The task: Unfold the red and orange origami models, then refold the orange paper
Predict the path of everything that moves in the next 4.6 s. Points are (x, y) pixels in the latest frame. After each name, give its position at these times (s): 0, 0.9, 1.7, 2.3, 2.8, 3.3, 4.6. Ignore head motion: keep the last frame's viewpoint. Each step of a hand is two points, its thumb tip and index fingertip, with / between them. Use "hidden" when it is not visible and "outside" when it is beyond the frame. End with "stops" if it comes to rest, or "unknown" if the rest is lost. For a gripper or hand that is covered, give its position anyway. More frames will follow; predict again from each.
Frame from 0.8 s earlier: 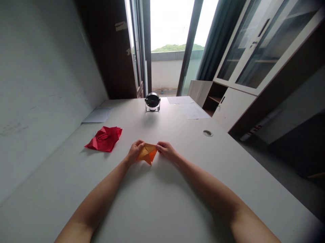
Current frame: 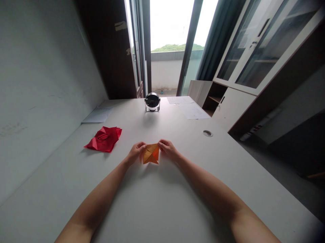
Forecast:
orange origami paper: (151, 153) (149, 140) (151, 143) (150, 147) (151, 148) (150, 149) (152, 151)
left hand: (147, 146)/(147, 148) (143, 142)/(144, 142) (144, 144)/(145, 143) (143, 143)/(149, 145) (150, 149)/(150, 144) (149, 149)/(151, 144) (151, 150)/(151, 150)
right hand: (158, 143)/(160, 148) (160, 141)/(158, 141) (159, 143)/(157, 144) (157, 145)/(157, 146) (156, 146)/(157, 148) (155, 147)/(155, 146) (154, 149)/(156, 151)

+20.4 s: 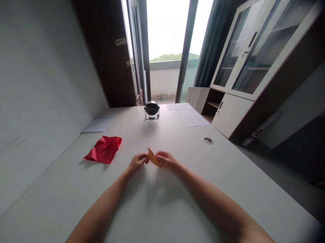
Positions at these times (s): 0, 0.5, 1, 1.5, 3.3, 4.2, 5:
left hand: (149, 158)/(151, 159) (150, 158)/(151, 160) (148, 157)/(150, 158) (147, 157)/(148, 157) (155, 163)/(153, 157) (153, 160)/(151, 162) (148, 158)/(149, 154)

